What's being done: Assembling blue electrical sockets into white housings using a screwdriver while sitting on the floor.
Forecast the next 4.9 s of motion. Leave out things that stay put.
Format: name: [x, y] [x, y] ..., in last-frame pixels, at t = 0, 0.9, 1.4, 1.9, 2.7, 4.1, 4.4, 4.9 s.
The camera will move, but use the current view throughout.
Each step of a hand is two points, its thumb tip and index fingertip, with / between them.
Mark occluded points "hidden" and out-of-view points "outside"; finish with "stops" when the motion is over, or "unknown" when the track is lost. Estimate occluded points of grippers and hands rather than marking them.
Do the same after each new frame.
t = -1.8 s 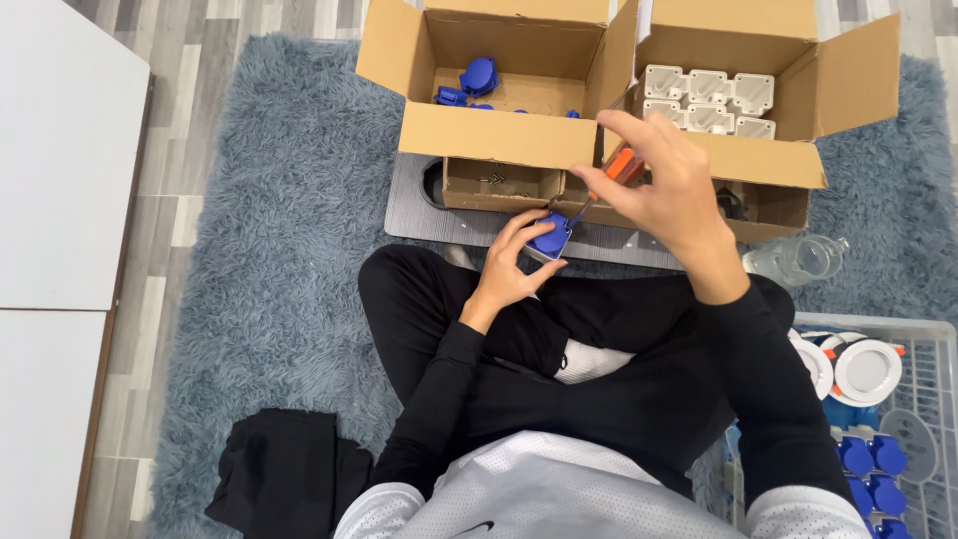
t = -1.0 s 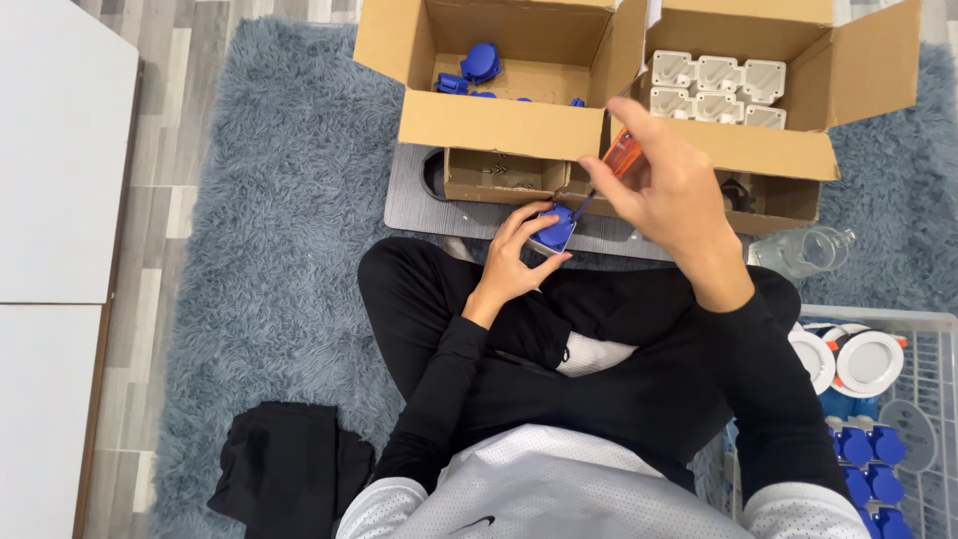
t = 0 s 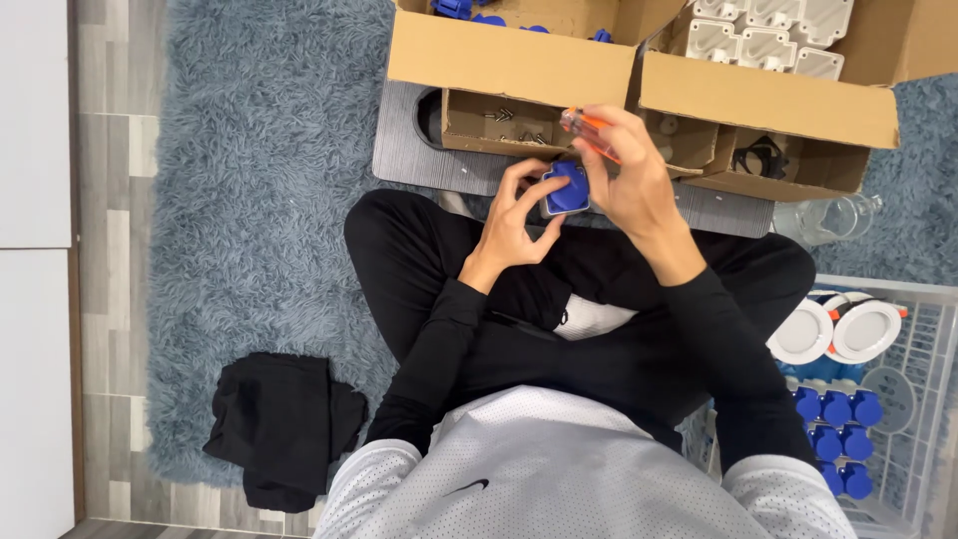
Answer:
orange-handled screwdriver: [588, 129] [695, 182] [705, 217] [732, 220] [739, 221] [739, 237] [739, 236] [726, 222]
left hand: [564, 215]/[566, 177] [530, 147]/[520, 107] [518, 178]/[525, 166] [519, 128]/[533, 132] [543, 168]/[561, 165] [544, 213]/[561, 210] [549, 219]/[563, 210] [569, 255]/[580, 235]
right hand: [570, 144]/[596, 130] [719, 191]/[766, 185] [734, 218]/[781, 213] [768, 225]/[820, 222] [775, 225]/[828, 222] [766, 246]/[829, 231] [770, 245]/[832, 224] [733, 218]/[811, 174]

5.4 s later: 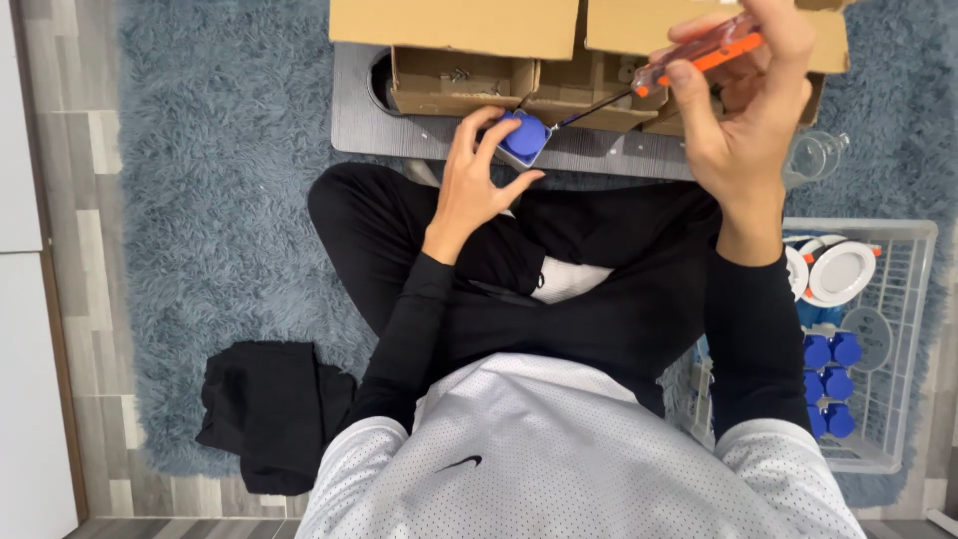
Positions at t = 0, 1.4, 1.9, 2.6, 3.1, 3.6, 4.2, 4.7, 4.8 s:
orange-handled screwdriver: [674, 69] [611, 55] [604, 67] [610, 69] [603, 75] [603, 86] [606, 79] stops
right hand: [679, 58]/outside [602, 75]/outside [601, 82]/outside [576, 74]/outside [578, 86]/[588, 11] [611, 99]/[578, 9] [569, 62]/[597, 14] [578, 80]/outside [578, 71]/outside

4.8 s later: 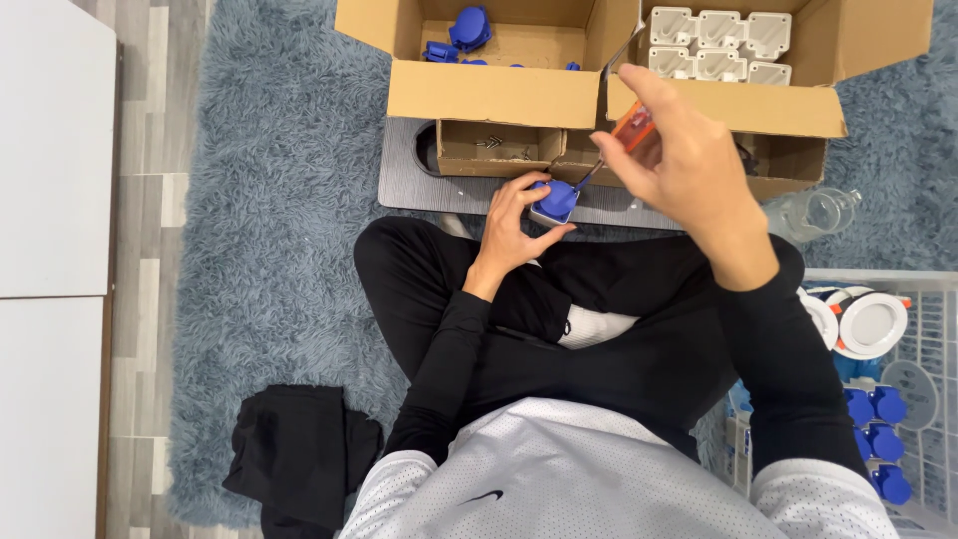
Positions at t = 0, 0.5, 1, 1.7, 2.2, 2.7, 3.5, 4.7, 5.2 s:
orange-handled screwdriver: [627, 138] [638, 127] [578, 151] [645, 173] [674, 239] [674, 248] [670, 248] [642, 236] [587, 231]
left hand: [573, 226]/[548, 188] [572, 225]/[550, 188] [567, 221]/[551, 183] [536, 211]/[517, 187] [522, 227]/[522, 200] [524, 231]/[528, 220] [506, 231]/[508, 222] [548, 248]/[532, 215] [573, 252]/[584, 219]
right hand: [603, 135]/[624, 73] [659, 112]/[704, 68] [564, 156]/[577, 139] [650, 182]/[689, 175] [700, 241]/[741, 236] [708, 249]/[746, 242] [702, 254]/[740, 246] [640, 242]/[692, 201] [568, 249]/[599, 197]

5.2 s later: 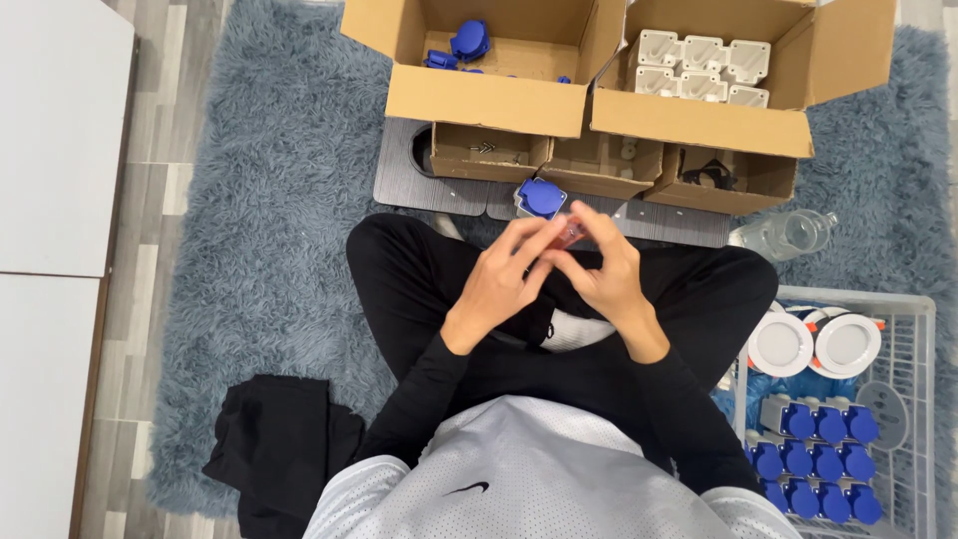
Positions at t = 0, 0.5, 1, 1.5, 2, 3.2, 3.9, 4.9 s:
orange-handled screwdriver: [566, 232] [454, 186] [460, 169] [477, 162] [486, 151] [531, 154] [534, 159] [533, 162]
left hand: [552, 252]/[562, 219] [472, 200]/[423, 156] [472, 183]/[425, 141] [488, 174]/[455, 134] [496, 163]/[467, 120] [544, 154]/[542, 120] [531, 163]/[549, 129] [549, 168]/[549, 128]
right hand: [549, 250]/[578, 200] [532, 229]/[552, 194] [537, 225]/[548, 200] stops

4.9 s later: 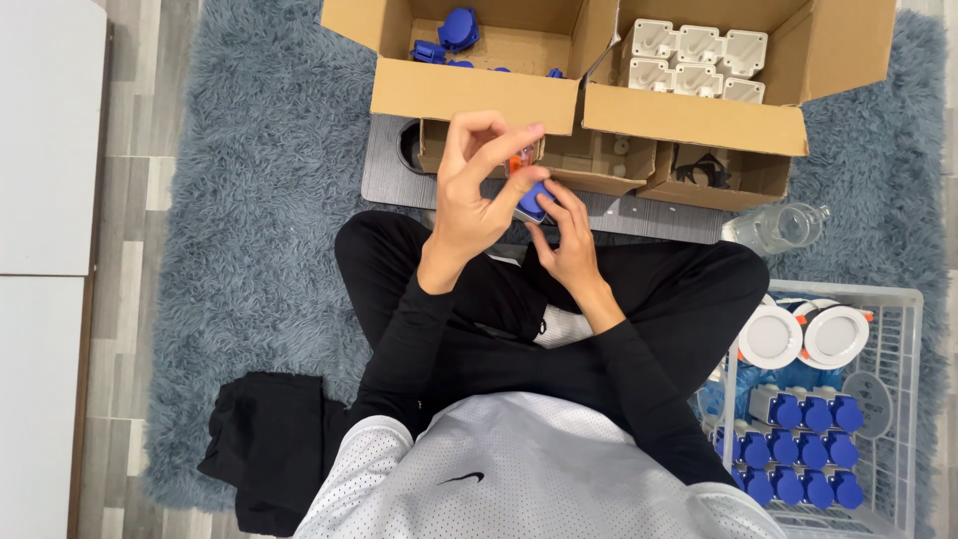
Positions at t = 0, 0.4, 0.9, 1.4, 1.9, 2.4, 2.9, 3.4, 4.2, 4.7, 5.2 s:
orange-handled screwdriver: [521, 159] [520, 155] [525, 154] [522, 160] [518, 166] [515, 165] [516, 162] [534, 162] [453, 148] [425, 150] [371, 166]
left hand: [537, 164]/[537, 123] [526, 162]/[541, 124] [528, 164]/[542, 125] [527, 165]/[539, 127] [518, 171]/[536, 133] [527, 174]/[528, 126] [536, 170]/[528, 123] [545, 178]/[553, 123] [468, 152]/[426, 114] [439, 145]/[377, 122] [365, 161]/[262, 155]

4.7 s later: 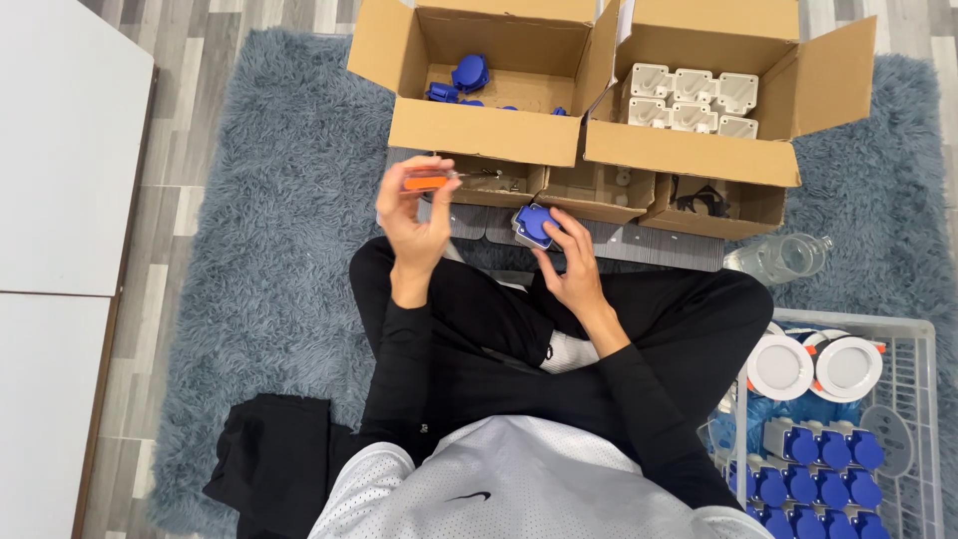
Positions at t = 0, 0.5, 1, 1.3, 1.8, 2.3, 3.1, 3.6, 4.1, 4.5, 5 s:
orange-handled screwdriver: [439, 181] [389, 196] [386, 198] [334, 198] [355, 219] [393, 246] [404, 246] [406, 245] [417, 246] [410, 240] [420, 233]
left hand: [452, 177]/[396, 156] [383, 191]/[291, 185] [386, 194]/[295, 187] [333, 194]/[241, 205] [346, 216]/[262, 222] [386, 243]/[305, 236] [401, 242]/[319, 232] [405, 241]/[321, 227] [428, 243]/[338, 216] [433, 244]/[352, 207] [441, 235]/[364, 197]
right hand: [534, 248]/[545, 223] [536, 235]/[550, 206] [522, 203]/[517, 186] [508, 176]/[500, 166] [531, 204]/[527, 195] [538, 258]/[534, 246] [543, 260]/[540, 251] [537, 263]/[536, 254] [524, 278]/[523, 277] [541, 262]/[532, 241] [539, 256]/[535, 226]

